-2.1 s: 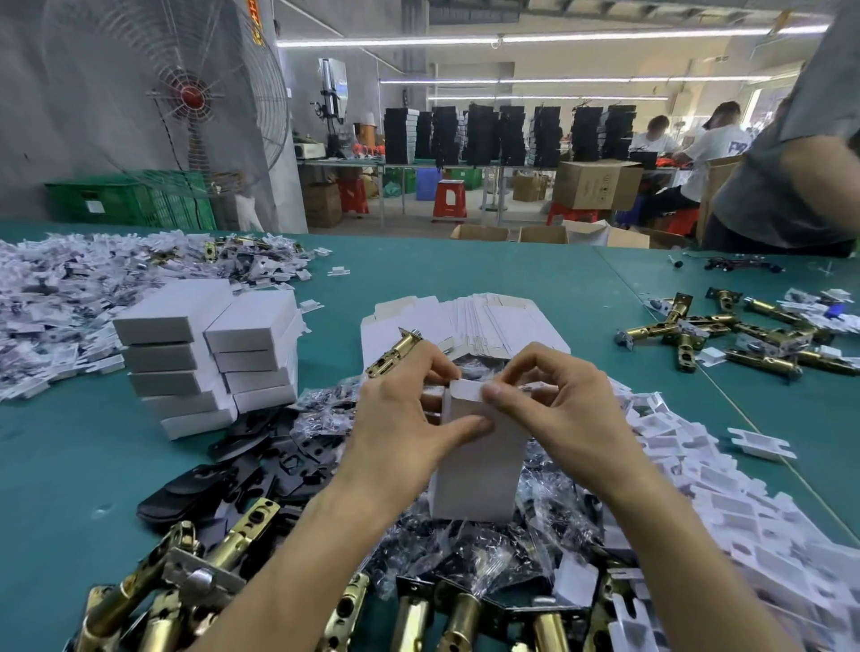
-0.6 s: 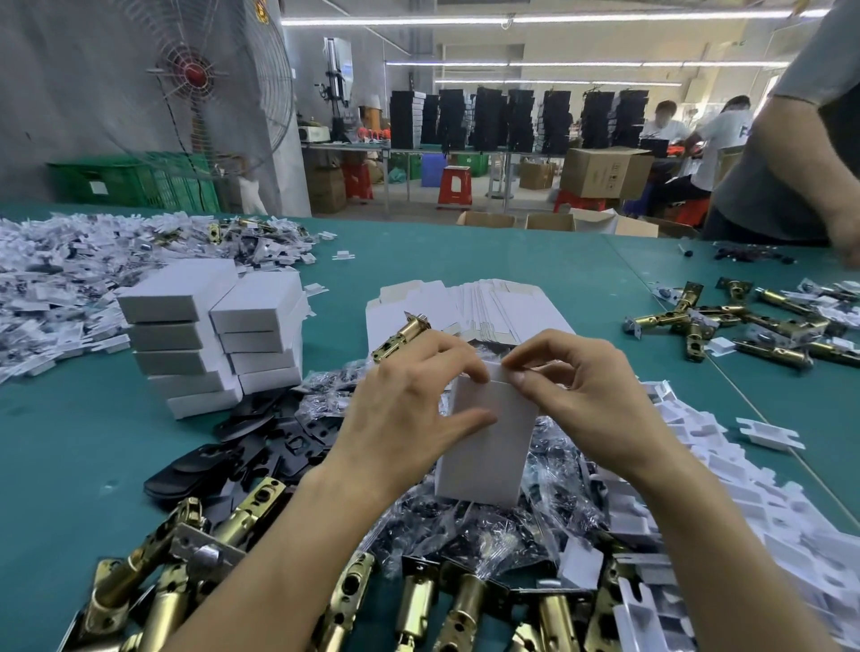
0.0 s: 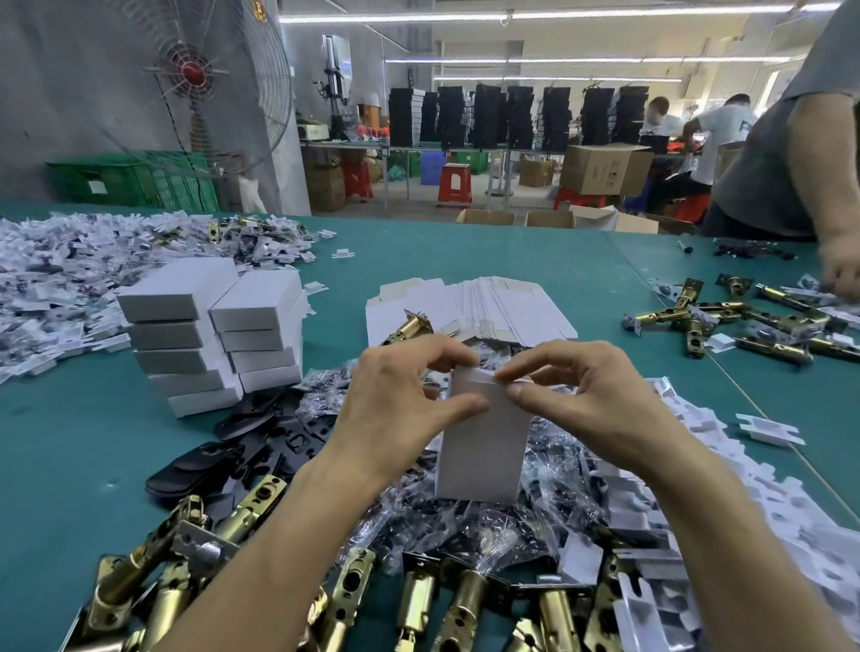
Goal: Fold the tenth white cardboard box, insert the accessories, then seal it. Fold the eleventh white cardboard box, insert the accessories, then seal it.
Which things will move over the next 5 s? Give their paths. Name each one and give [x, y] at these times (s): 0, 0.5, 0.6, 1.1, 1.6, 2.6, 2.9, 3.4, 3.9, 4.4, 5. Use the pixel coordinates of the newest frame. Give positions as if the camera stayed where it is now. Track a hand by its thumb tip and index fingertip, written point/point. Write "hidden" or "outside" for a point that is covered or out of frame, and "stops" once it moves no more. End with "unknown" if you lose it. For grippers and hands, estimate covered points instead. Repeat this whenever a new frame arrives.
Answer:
white cardboard box: [484, 437] [481, 436] [479, 416] [449, 357] [267, 256] [250, 280] stops
white cardboard box: hidden hidden hidden hidden hidden [426, 307] [426, 307] [424, 311] [426, 305] [450, 303] [526, 289]
left hand: [486, 403]/[476, 351] [486, 395]/[469, 366] [482, 379]/[457, 344] [428, 333]/[412, 335] [270, 266]/[233, 265] [409, 319]/[412, 322] [439, 343]/[415, 349] [406, 338]/[400, 348] [420, 316]/[425, 328] [438, 290]/[440, 308] [416, 268]/[414, 298]
right hand: [508, 385]/[496, 382] [504, 406]/[490, 378] [512, 386]/[502, 356] [498, 351]/[498, 348] [464, 362]/[461, 332] [464, 406]/[458, 404] [463, 410]/[460, 408] [460, 409]/[456, 407] [464, 411]/[456, 408] [462, 413]/[456, 411] [495, 344]/[502, 353]

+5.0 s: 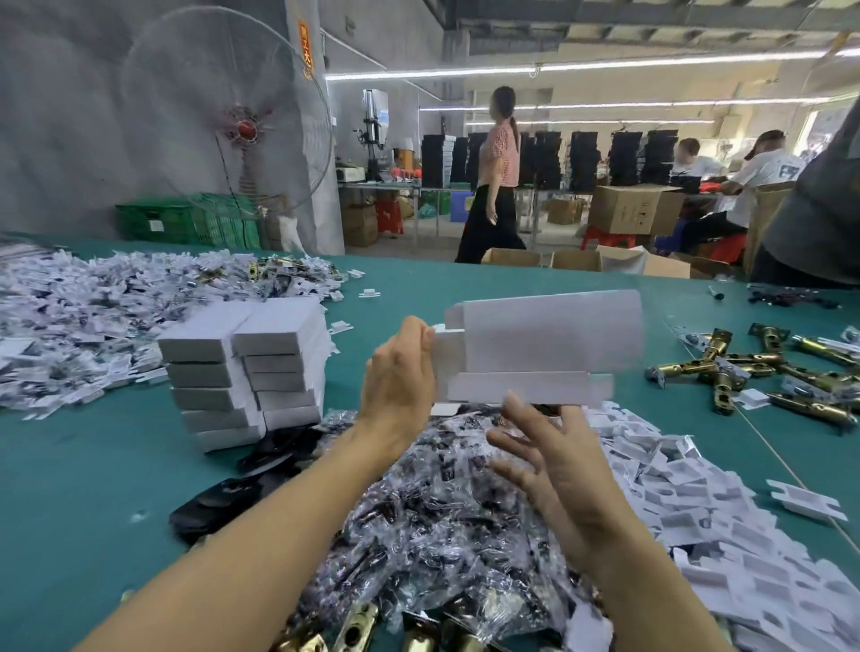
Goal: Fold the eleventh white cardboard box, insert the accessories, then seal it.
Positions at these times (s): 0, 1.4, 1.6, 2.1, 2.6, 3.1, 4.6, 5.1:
white cardboard box: [535, 347] [461, 407] [469, 424] [474, 458] [446, 450] [439, 408] [421, 425] [416, 408]
left hand: [429, 322]/[427, 349] [517, 496]/[431, 333] [516, 512]/[448, 363] [506, 524]/[476, 385] [499, 511]/[468, 375] [488, 428]/[445, 343] [464, 451]/[438, 359] [465, 415]/[407, 343]
right hand: [501, 401]/[511, 407] [506, 371]/[501, 350] [519, 407]/[498, 394] [528, 455]/[542, 429] [478, 445]/[506, 454] [446, 426]/[480, 376] [471, 387]/[481, 396] [437, 424]/[426, 380]

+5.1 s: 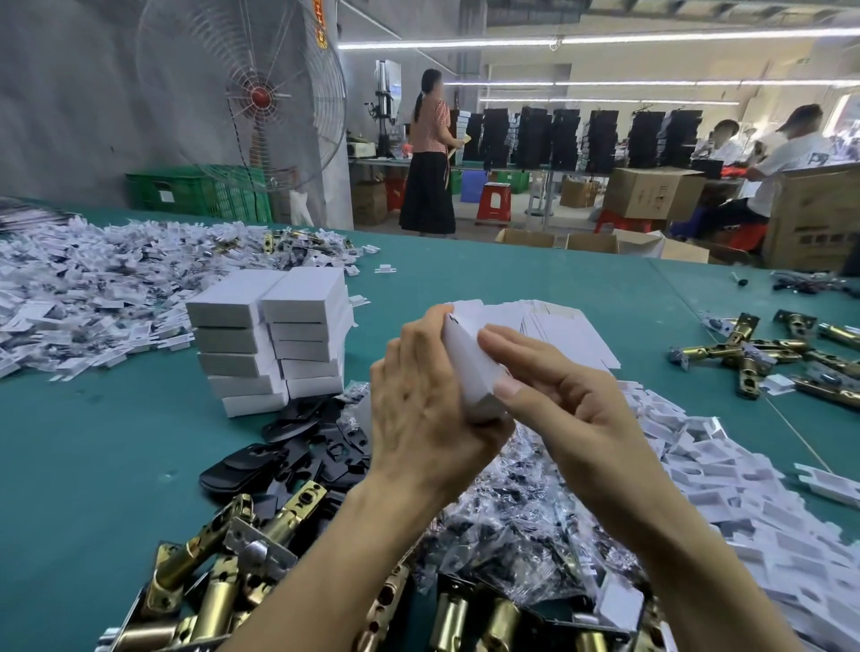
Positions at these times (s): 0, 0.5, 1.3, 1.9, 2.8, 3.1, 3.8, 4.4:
white cardboard box: [464, 374] [467, 372] [472, 421] [470, 428] [509, 407] [431, 332] [415, 318] [449, 343]
brass door latch: [450, 618] [450, 618] [450, 618] [450, 618] [450, 618] [450, 618] [512, 447] [545, 396]
left hand: [506, 385]/[445, 312] [512, 383]/[465, 327] [542, 394]/[488, 322] [530, 371]/[474, 323] [518, 430]/[494, 373] [451, 348]/[426, 343] [437, 334]/[414, 330] [470, 385]/[448, 359]
right hand: [485, 390]/[474, 345] [461, 400]/[462, 370] [525, 355]/[518, 318] [527, 365]/[512, 322] [529, 384]/[507, 388] [450, 521]/[447, 498] [554, 447]/[528, 452] [538, 406]/[532, 380]

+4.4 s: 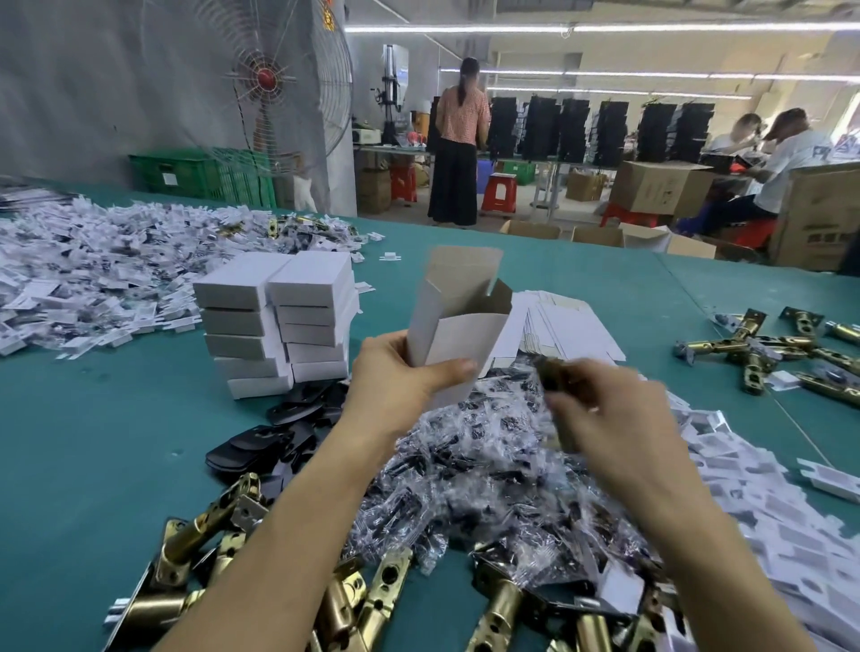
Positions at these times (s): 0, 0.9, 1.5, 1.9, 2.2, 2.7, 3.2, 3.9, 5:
white cardboard box: [457, 329] [517, 391] [456, 313] [451, 309] [474, 329] [509, 353] [492, 315] [527, 354] [374, 261]
brass door latch: [554, 383] [550, 342] hidden hidden hidden hidden hidden hidden hidden
white plastic forked insert: hidden hidden hidden hidden [654, 457] [607, 347] [633, 304] [582, 333] hidden
left hand: [478, 372]/[456, 345] [520, 441]/[521, 405] [477, 336]/[464, 320] [491, 355]/[469, 326] [501, 389]/[478, 353] [514, 415]/[506, 378] [515, 378]/[504, 347] [524, 397]/[519, 390] [410, 297]/[384, 286]
right hand: [545, 394]/[539, 368] [535, 357]/[550, 304] [679, 359]/[649, 341] [625, 514]/[635, 475] [628, 437]/[635, 438] [620, 343]/[623, 350] [653, 278]/[653, 239] [570, 338]/[620, 282] [346, 422]/[344, 399]

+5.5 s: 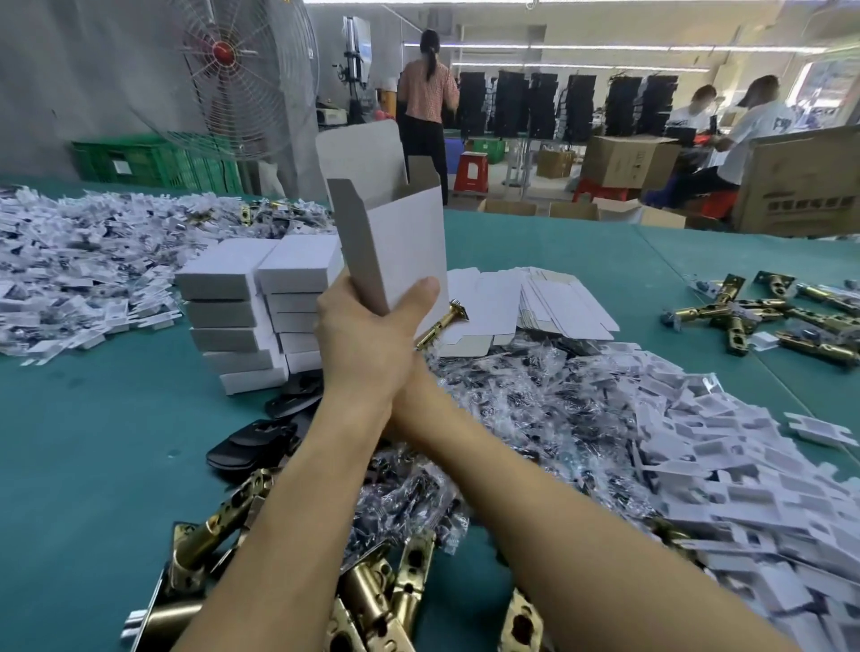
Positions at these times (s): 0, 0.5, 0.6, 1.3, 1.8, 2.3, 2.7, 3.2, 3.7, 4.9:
white cardboard box: [390, 239] [498, 285] [492, 294] [536, 335] [537, 338] [538, 341] [465, 283] [480, 306] [562, 348] [543, 369]
black strike plate: hidden [566, 387] [583, 355] [566, 320] [570, 329] [574, 337] hidden hidden hidden hidden
small clear bag of screws: hidden hidden hidden hidden hidden hidden hidden [495, 430] [611, 293] hidden
left hand: [432, 278]/[402, 271] [502, 339]/[487, 309] [498, 346]/[487, 312] [549, 393]/[543, 365] unknown
right hand: [369, 386]/[365, 366] [561, 378]/[560, 370] [586, 347]/[583, 341] [583, 304]/[571, 298] unknown

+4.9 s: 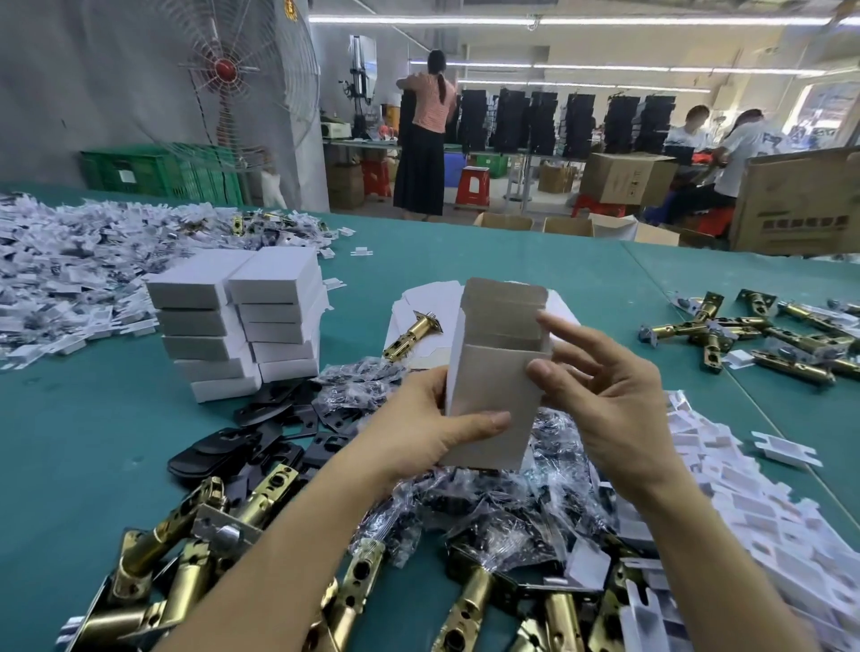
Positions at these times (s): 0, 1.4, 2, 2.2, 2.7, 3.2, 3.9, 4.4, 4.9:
white cardboard box: [494, 383] [499, 431] stops
left hand: [515, 420]/[497, 384] [497, 412]/[503, 379] [505, 413]/[484, 366] [501, 410]/[485, 367] [500, 413]/[486, 363] [508, 417]/[493, 364] [507, 394]/[481, 356] [492, 375]/[484, 366] [498, 393]/[488, 372]
right hand: [535, 372]/[535, 318] [533, 376]/[525, 370] [530, 388]/[530, 379] [536, 386]/[532, 376] [539, 382]/[526, 379] [528, 378]/[533, 380] [520, 380]/[524, 382] [544, 385]/[527, 369] [541, 403]/[531, 384]

